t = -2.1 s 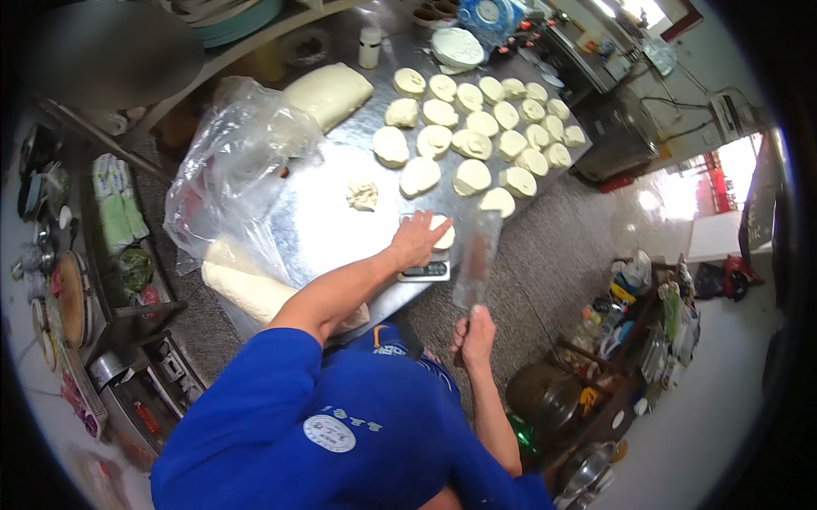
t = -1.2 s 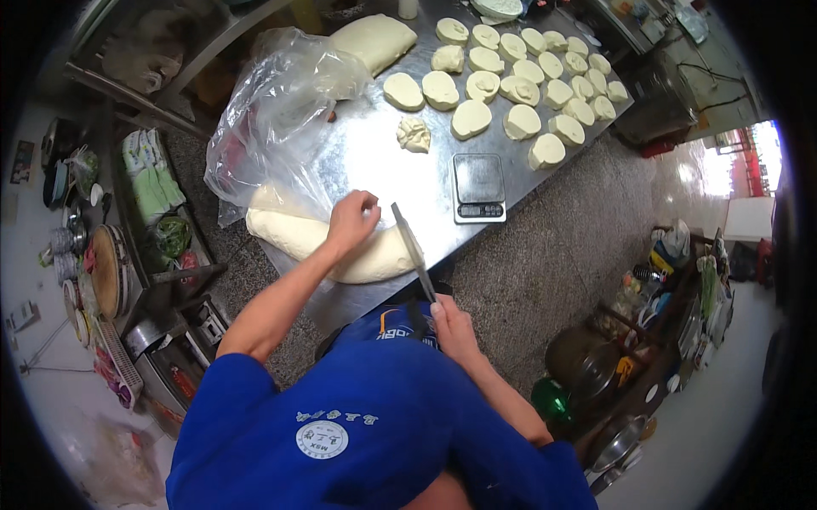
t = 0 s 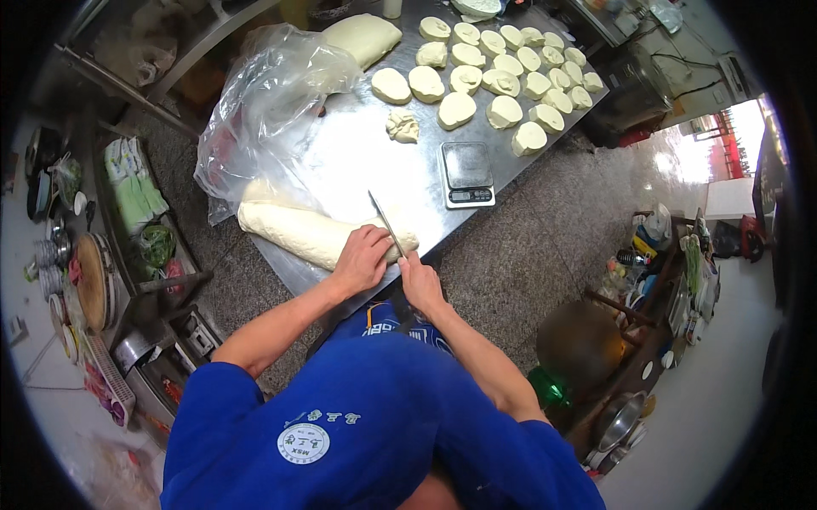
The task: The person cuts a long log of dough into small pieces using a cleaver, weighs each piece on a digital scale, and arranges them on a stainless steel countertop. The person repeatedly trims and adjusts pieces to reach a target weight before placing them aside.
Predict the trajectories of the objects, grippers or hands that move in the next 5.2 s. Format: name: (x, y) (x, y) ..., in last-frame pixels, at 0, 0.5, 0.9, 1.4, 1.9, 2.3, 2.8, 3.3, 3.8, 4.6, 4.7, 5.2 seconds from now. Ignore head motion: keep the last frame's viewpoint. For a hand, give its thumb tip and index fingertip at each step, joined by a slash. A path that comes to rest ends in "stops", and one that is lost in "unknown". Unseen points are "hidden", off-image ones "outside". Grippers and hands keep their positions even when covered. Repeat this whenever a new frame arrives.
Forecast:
steel cleaver: (388, 227) (508, 217) (502, 236) (513, 237) (527, 241) (523, 232) (521, 225) (519, 228) (511, 227) (511, 225) (515, 226) (522, 228)
round dough piece: (405, 242) (413, 230) (423, 225) (429, 202) (475, 161) stops
long dough log: (315, 236) (344, 220) stops
left hand: (384, 259)/(393, 239) (417, 240)/(441, 211) (410, 239)/(439, 208) (430, 216)/(431, 184) (470, 174)/(469, 143) (398, 124)/(396, 116) (395, 117)/(393, 119) (390, 113)/(389, 114) (398, 128)/(401, 115) (362, 102)/(369, 105) (371, 100)/(377, 103) (461, 162)/(474, 153)
right hand: (403, 260)/(408, 261) (510, 267)/(499, 275) (519, 266)/(506, 284) (530, 271)/(514, 295) (539, 276)/(519, 293) (533, 269)/(514, 285) (531, 263)/(514, 277) (529, 265)/(513, 282) stops

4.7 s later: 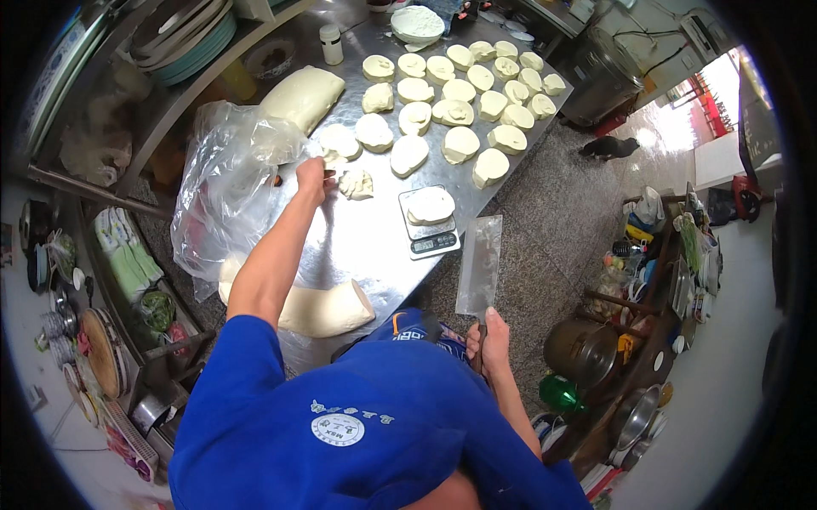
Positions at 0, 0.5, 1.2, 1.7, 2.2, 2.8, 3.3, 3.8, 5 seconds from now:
steel cleaver: (479, 269) (487, 268) (494, 272) (494, 269) (494, 269) (477, 263) (477, 265) (487, 271) (509, 266)
ragged lump of dough scraps: (356, 184) (356, 184) (349, 201) (303, 210) stops
left hand: (321, 160)/(328, 161) (418, 209)/(429, 197) (356, 203)/(346, 191) (350, 198)/(344, 172) (320, 196)/(315, 182) (295, 211)/(290, 207) (285, 205)/(282, 206) (426, 198)/(422, 192) (438, 219)/(438, 184)
right hand: (491, 308)/(479, 322) (494, 310)/(481, 320) (501, 311)/(485, 323) (501, 306)/(484, 321) (503, 309)/(488, 321) (488, 306)/(477, 318) (487, 307)/(475, 320) (493, 314)/(480, 326) (517, 305)/(505, 316)

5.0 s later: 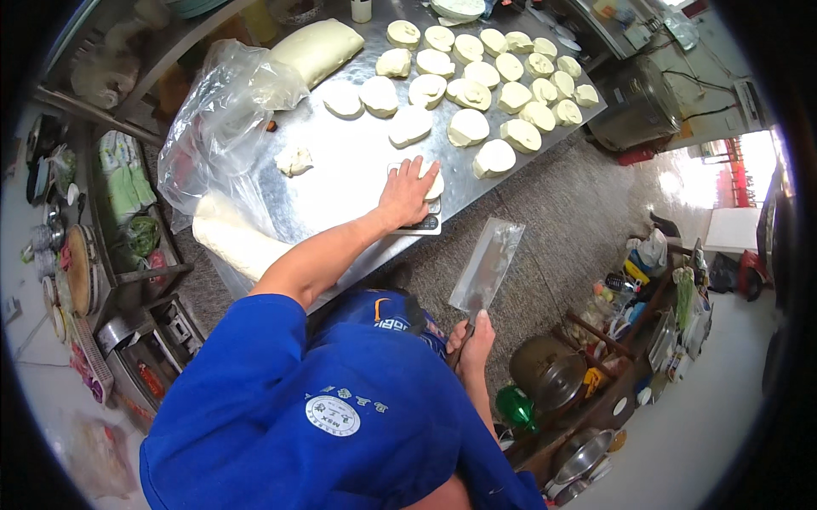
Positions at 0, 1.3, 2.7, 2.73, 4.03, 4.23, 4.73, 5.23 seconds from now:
steel cleaver: (486, 269) (310, 296) (443, 253) (447, 249) (423, 271) (418, 270) (398, 261) (391, 265)
round dough piece: (426, 182) (360, 150) stops
round dough piece: hidden (314, 285) (356, 257) (358, 251) (388, 206) stops
long dough log: (255, 252) (222, 257) (234, 255) stops
left hand: (426, 200)/(434, 164) (297, 287)/(304, 275) (345, 272)/(364, 245) (351, 266)/(366, 237) (297, 171)/(283, 155) (292, 169)/(286, 156) (288, 166)/(286, 164) (287, 158)/(288, 159)
right hand: (484, 312)/(468, 320) (319, 351)/(324, 345) (439, 295)/(425, 302) (443, 292)/(430, 299) (415, 324)/(403, 331) (409, 325)/(396, 330) (396, 314)/(385, 322) (389, 320)/(378, 326)

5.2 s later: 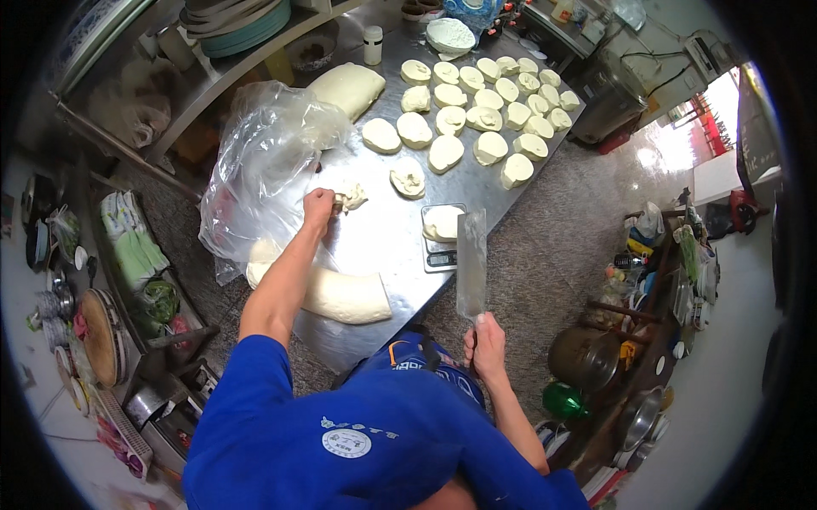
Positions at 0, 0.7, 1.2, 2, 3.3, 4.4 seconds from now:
steel cleaver: (471, 268) (408, 252) (373, 241) (508, 267) (522, 268) (414, 291)
round dough piece: (443, 223) (443, 223) (443, 223) (443, 223) (455, 223) (478, 183)
ragged lump of dough scraps: (350, 196) (382, 235) (379, 233) (362, 203) stops
left hand: (334, 195)/(335, 196) (359, 235)/(359, 233) (364, 241)/(357, 242) (428, 219)/(429, 207) (448, 239)/(459, 205) (363, 249)/(361, 237)
right hand: (481, 315)/(470, 325) (431, 291)/(425, 304) (395, 273)/(401, 281) (507, 311)/(496, 322) (518, 312)/(506, 323) (427, 344)/(419, 342)

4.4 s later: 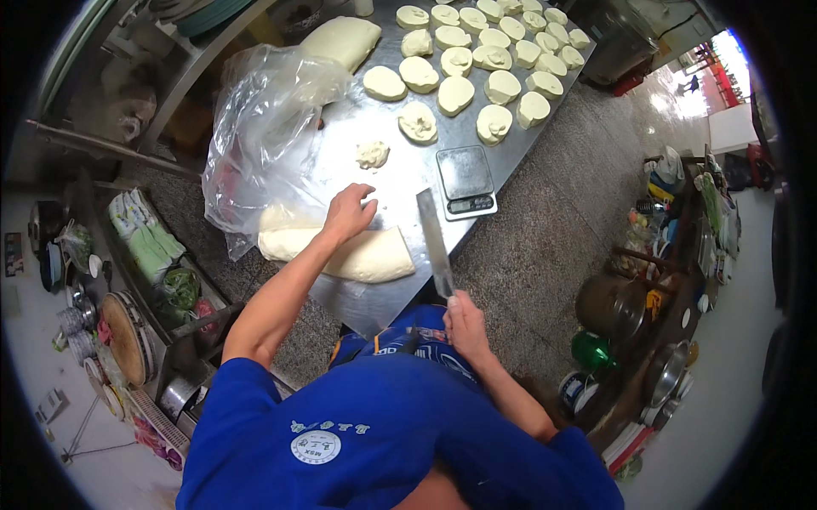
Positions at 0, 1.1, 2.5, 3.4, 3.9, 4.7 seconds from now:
steel cleaver: (435, 244) (386, 244) (519, 199) (538, 241) (533, 226) (404, 194)
round dough piece: hidden (400, 264) (471, 172) stops
long dough log: (341, 252) (304, 258) (313, 236) stops
left hand: (377, 204)/(374, 191) (377, 278)/(386, 263) (458, 186)/(456, 151) (462, 168)/(461, 169) (431, 162)/(436, 150) (368, 158)/(372, 153)
right hand: (454, 300)/(445, 297) (396, 285)/(403, 282) (527, 243)/(518, 252) (530, 290)/(517, 297) (526, 280)/(513, 283) (426, 230)/(419, 245)

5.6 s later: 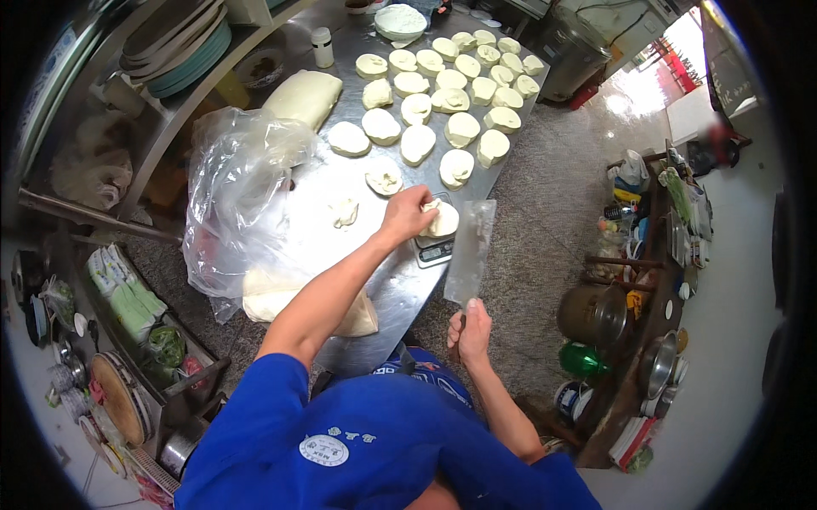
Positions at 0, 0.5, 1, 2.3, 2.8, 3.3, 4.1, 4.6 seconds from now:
steel cleaver: (468, 255) (509, 281) (507, 274) (409, 264) (344, 250) (340, 236) (503, 295) (506, 294)
ragged lump of dough scraps: (343, 212) (341, 213) (342, 216) (327, 217) (332, 226) (332, 223) (332, 220) (301, 223)
left hand: (432, 212)/(423, 203) (350, 222)/(351, 200) (343, 225)/(343, 204) (324, 229)/(316, 224) (316, 234)/(313, 233) (326, 228)/(321, 224) (336, 229)/(337, 204) (338, 213)/(329, 191)
right hand: (470, 300)/(460, 312) (505, 323)/(491, 333) (505, 318)/(491, 327) (434, 308)/(429, 317) (372, 272)/(378, 286) (371, 269)/(373, 283) (497, 337)/(484, 344) (502, 336)/(488, 343)

